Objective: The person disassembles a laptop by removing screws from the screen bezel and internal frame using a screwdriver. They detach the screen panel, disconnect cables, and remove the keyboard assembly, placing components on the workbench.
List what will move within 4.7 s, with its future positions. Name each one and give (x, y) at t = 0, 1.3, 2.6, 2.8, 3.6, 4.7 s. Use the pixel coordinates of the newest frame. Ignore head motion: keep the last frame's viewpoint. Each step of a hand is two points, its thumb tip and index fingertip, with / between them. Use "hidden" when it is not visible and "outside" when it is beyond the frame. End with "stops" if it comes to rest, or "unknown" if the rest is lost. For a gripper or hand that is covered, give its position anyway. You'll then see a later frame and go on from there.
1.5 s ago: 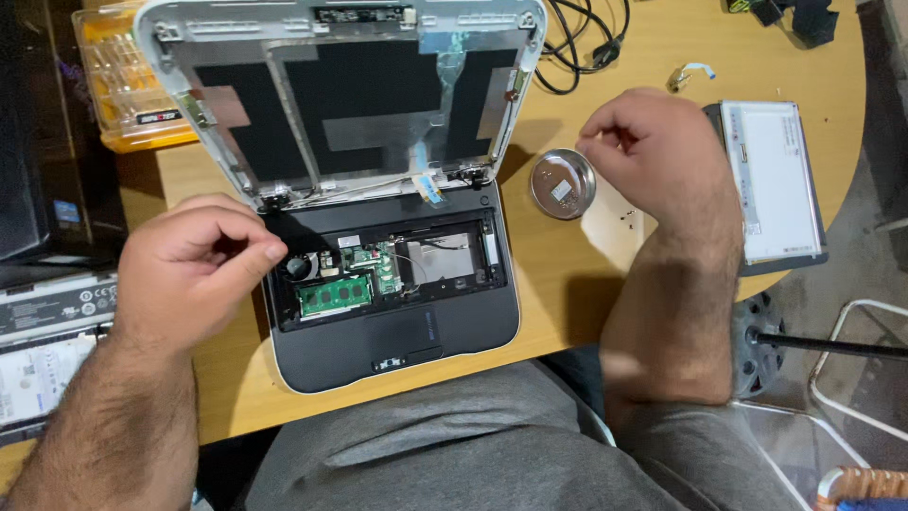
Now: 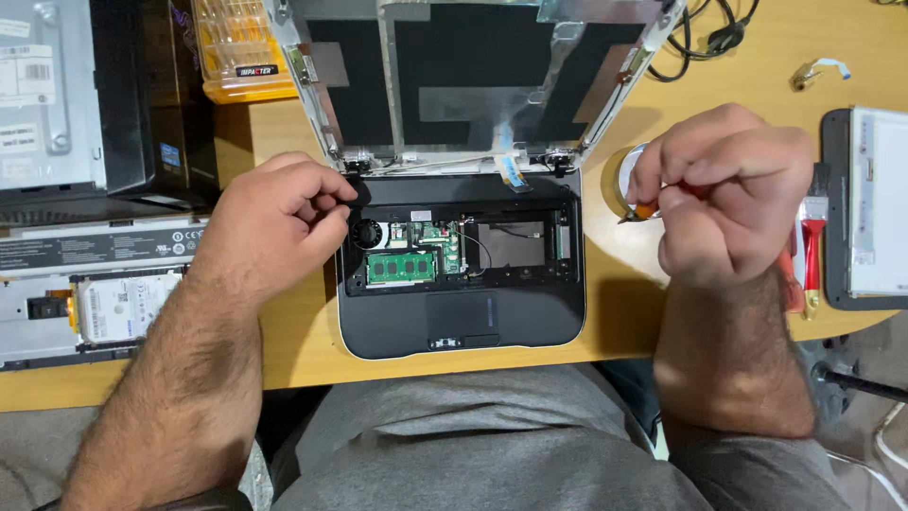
white laptop chassis with open lid: (461, 168) (443, 151) (462, 150) (457, 148) (503, 138) (484, 143)
black palm rest frame: (461, 267) (452, 232) (469, 236) (467, 232) (512, 211) (494, 210)
short orange-handled screwdriver: (647, 210) (547, 234) (647, 160) (639, 136) stops
left hand: (335, 215)/(353, 201) (342, 197)/(331, 171) (315, 167)/(321, 171) (309, 170)/(315, 170) (298, 173)/(303, 192) (307, 165)/(309, 174)
right hand: (682, 193)/(706, 178) (553, 257)/(561, 220) (614, 156)/(606, 140) (598, 139)/(607, 139) (596, 146)/(604, 135) (600, 149)/(609, 121)

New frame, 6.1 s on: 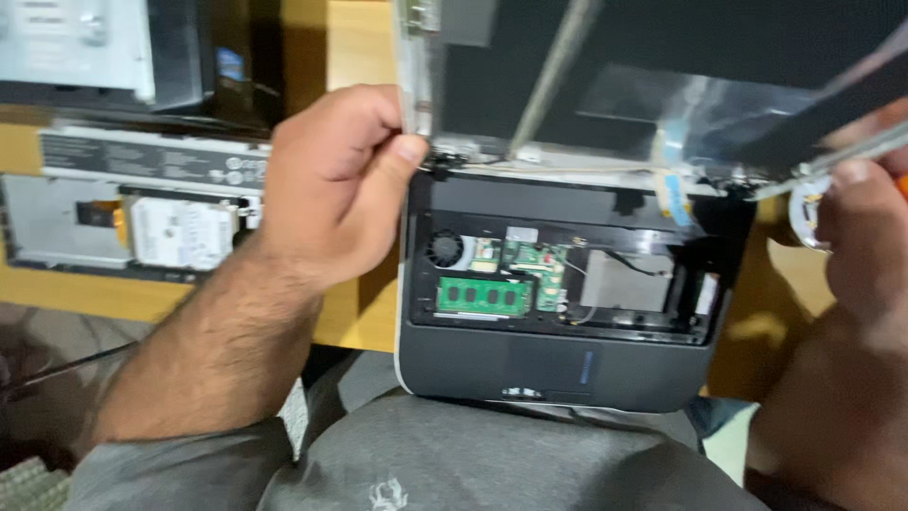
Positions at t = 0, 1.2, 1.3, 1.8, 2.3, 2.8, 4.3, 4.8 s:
white laptop chassis with open lid: (589, 173) (621, 189) (589, 180) (591, 176) (577, 162) (571, 158) (559, 168) (559, 168)
black palm rest frame: (565, 294) (579, 304) (536, 293) (577, 288) (596, 285) (584, 305) (602, 373) (602, 373)
short orange-handled screwdriver: (902, 186) hidden hidden outside outside (906, 166) (900, 328) (863, 346)
left hand: (408, 137)/(415, 146) (410, 152)/(410, 157) (407, 150)/(405, 156) (409, 144)/(417, 143) (394, 134)/(403, 142) (386, 131)/(390, 139) (390, 171)/(359, 85) (585, 460)/(637, 376)
right hand: (849, 164)/(837, 154) (866, 216)/(867, 188) unknown

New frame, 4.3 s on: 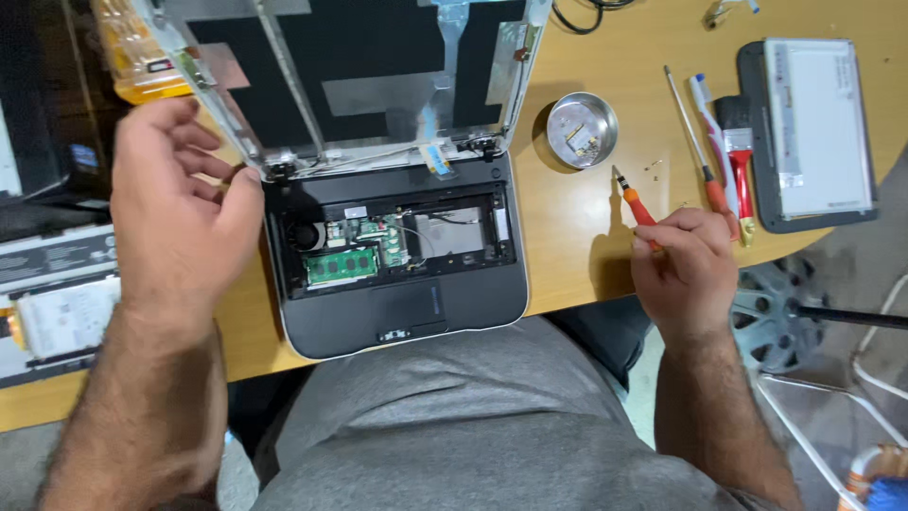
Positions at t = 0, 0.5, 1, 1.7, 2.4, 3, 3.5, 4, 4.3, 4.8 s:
black palm rest frame: (400, 255) (400, 255) (400, 255) (394, 264) (388, 267) (394, 270) (398, 277) (402, 285) (402, 288) (390, 293)
short orange-handled screwdriver: (637, 207) (623, 226) stops
left hand: (244, 172)/(206, 120) (460, 361)/(472, 283) (463, 339)/(481, 256) (484, 347)/(484, 251) (483, 347)/(484, 255) (474, 337)/(482, 272) (481, 345)/(496, 256) (510, 358)/(495, 263) (509, 364)/(497, 264) (470, 370)/(493, 272)
right hand: (643, 232)/(643, 234) (540, 310)/(552, 309) (505, 332)/(517, 295) (499, 342)/(519, 284) (489, 334)/(520, 239) (501, 323)/(519, 238) (493, 349)/(518, 250) (498, 349)/(509, 260) (496, 351)/(510, 269) (477, 366)/(481, 288)

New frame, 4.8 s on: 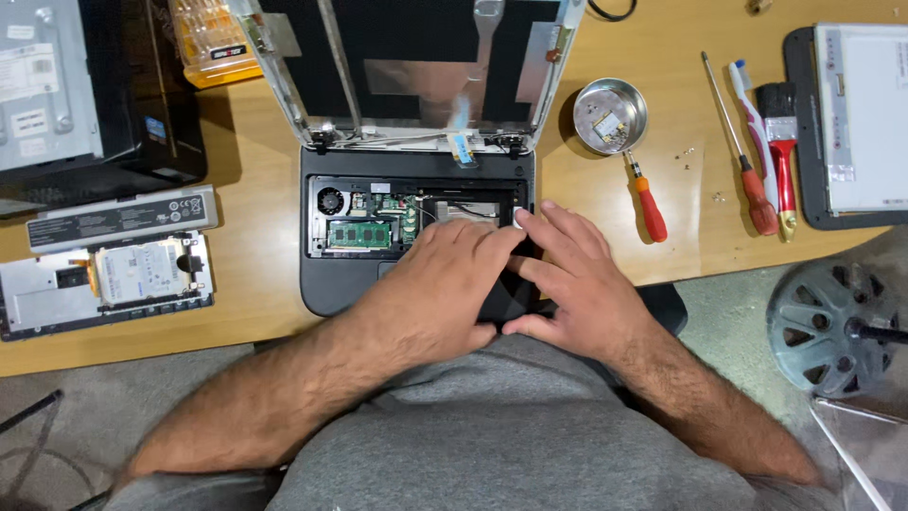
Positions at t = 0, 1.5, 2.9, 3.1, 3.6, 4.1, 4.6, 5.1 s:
black palm rest frame: (411, 230) (425, 228) (432, 228) (429, 227) (433, 229) (427, 254) (435, 260) (445, 260)
left hand: (490, 334)/(512, 236) (390, 327)/(308, 219) (357, 328)/(296, 220) (340, 317)/(311, 206) (316, 295)/(325, 226) (315, 291)/(320, 236) (321, 296)/(315, 256) (332, 306)/(351, 254)
right hand: (498, 333)/(502, 255) (454, 323)/(445, 243) (475, 324)/(453, 246) (477, 323)/(453, 245) (479, 327)/(453, 251) (477, 344)/(446, 268) (472, 350)/(457, 271) (480, 344)/(470, 272)

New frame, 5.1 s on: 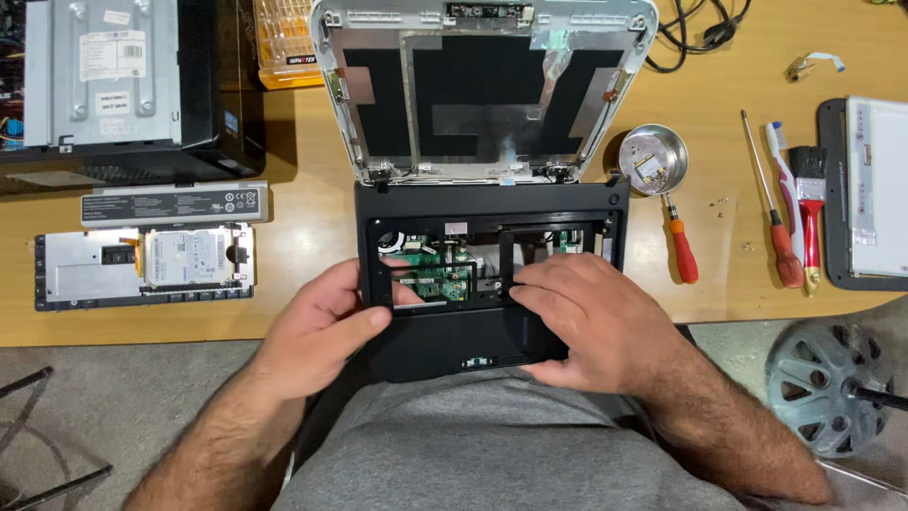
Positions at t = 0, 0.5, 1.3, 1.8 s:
black palm rest frame: (490, 278) (484, 267) (548, 275) outside
left hand: (381, 310)/(400, 262) (378, 287)/(392, 261) (370, 289)/(388, 245) (272, 218)/(278, 218)
right hand: (514, 363)/(514, 292) (648, 294)/(666, 267) (702, 307)/(685, 276) outside

